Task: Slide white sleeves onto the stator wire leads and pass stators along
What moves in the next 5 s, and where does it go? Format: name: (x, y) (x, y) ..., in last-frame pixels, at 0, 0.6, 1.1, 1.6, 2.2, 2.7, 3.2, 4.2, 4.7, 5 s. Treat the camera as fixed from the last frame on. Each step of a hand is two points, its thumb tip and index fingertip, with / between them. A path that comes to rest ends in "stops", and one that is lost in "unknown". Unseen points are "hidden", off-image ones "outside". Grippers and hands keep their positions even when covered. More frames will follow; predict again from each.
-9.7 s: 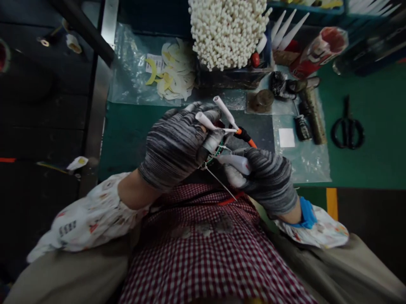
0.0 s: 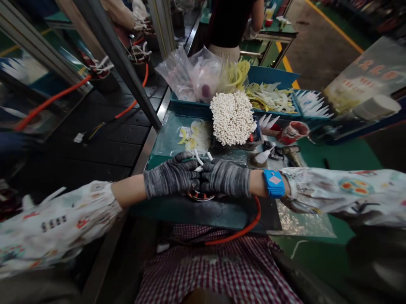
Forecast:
stator with orange cable and white sleeves: (200, 184) (209, 183) (217, 179) (210, 185) (203, 182) (205, 181) (206, 182) (203, 192) (200, 203) (201, 203)
yellow insulation strip: hidden hidden hidden hidden hidden (211, 183) (202, 192) hidden hidden hidden
left hand: (194, 182)/(201, 185) (219, 201)/(228, 193) (230, 191)/(235, 181) (232, 206)/(230, 186) (187, 140)/(180, 140) (193, 184)/(201, 182) (196, 193)/(207, 193) (197, 218)/(209, 180) (202, 228)/(203, 189) (205, 225)/(205, 190)
right hand: (203, 190)/(195, 191) (228, 205)/(229, 176) (239, 214)/(228, 203) (233, 197)/(242, 194) (214, 198)/(217, 192) unknown

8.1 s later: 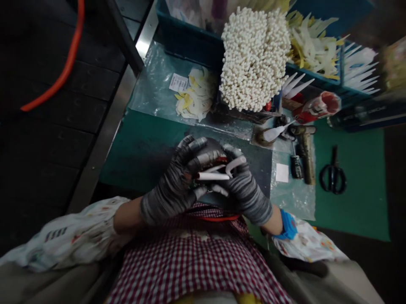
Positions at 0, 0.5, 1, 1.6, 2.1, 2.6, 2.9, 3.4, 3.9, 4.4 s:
stator with orange cable and white sleeves: (213, 171) (199, 151) (194, 147) (198, 149) (198, 151) (195, 152) (194, 153) (196, 151) (192, 153) (195, 150)
white zip tie: hidden hidden hidden (268, 122) (218, 182) (197, 145) (207, 170) (211, 145) hidden hidden
left hand: (208, 184)/(222, 154) (195, 153)/(196, 137) (186, 170)/(198, 161) (204, 169)/(201, 164) (204, 167)/(201, 163) (205, 168)/(207, 163) (205, 166)/(208, 158) (204, 168)/(204, 162) unknown
right hand: (207, 177)/(211, 151) (207, 148)/(197, 144) (251, 118)/(257, 110) (297, 125)/(308, 130) (244, 193)/(245, 201) (201, 154)/(198, 150) (206, 158)/(200, 155) (206, 172)/(204, 169) (191, 165)/(190, 165) (203, 147)/(203, 128)

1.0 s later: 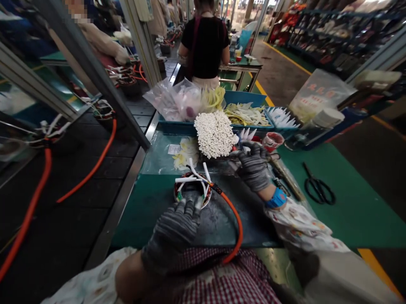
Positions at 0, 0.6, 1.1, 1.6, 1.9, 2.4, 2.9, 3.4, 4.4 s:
white zip tie: hidden (233, 162) (216, 215) (195, 189) (205, 206) (204, 186) hidden hidden (204, 181)
left hand: (189, 213)/(198, 202) (203, 208)/(201, 204) (204, 207)/(201, 204) (204, 207)/(205, 202) (204, 205)/(205, 197) (204, 207)/(203, 202) unknown
right hand: (229, 159)/(231, 153) (247, 161)/(254, 162) (236, 218)/(241, 226) (199, 195)/(196, 192) (201, 196)/(197, 195) (205, 209)/(203, 207) (192, 206)/(191, 206) (200, 189)/(197, 174) (203, 158)/(201, 158)

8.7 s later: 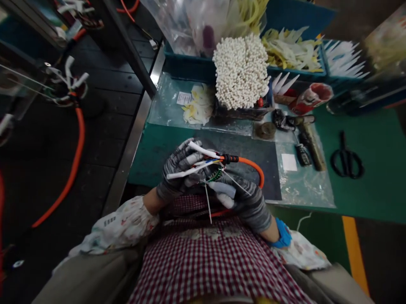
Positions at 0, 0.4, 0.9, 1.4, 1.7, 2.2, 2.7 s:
stator with orange cable and white sleeves: (203, 167) (198, 173) (212, 167) (221, 157) (227, 154) (225, 149) (214, 153)
small white glue bottle: (223, 189) (216, 189) (237, 184) (246, 173) (247, 164) (277, 161) hidden
white zip tie: (236, 183) (235, 179) (234, 175) (239, 169) (242, 166) (247, 161) (232, 159)
white zip tie: (208, 203) (208, 207) (216, 203) (228, 195) (236, 189) (232, 183) (234, 179)
left hand: (200, 178)/(205, 158) (190, 187)/(195, 173) (214, 175)/(221, 156) (235, 153)/(238, 140) (245, 139)/(237, 135) (244, 136)/(237, 131) (217, 162)/(219, 131)
right hand: (217, 193)/(211, 184) (208, 190)/(213, 191) (227, 186)/(224, 180) (238, 173)/(236, 166) (239, 163)/(241, 160) (272, 159)/(268, 153) unknown

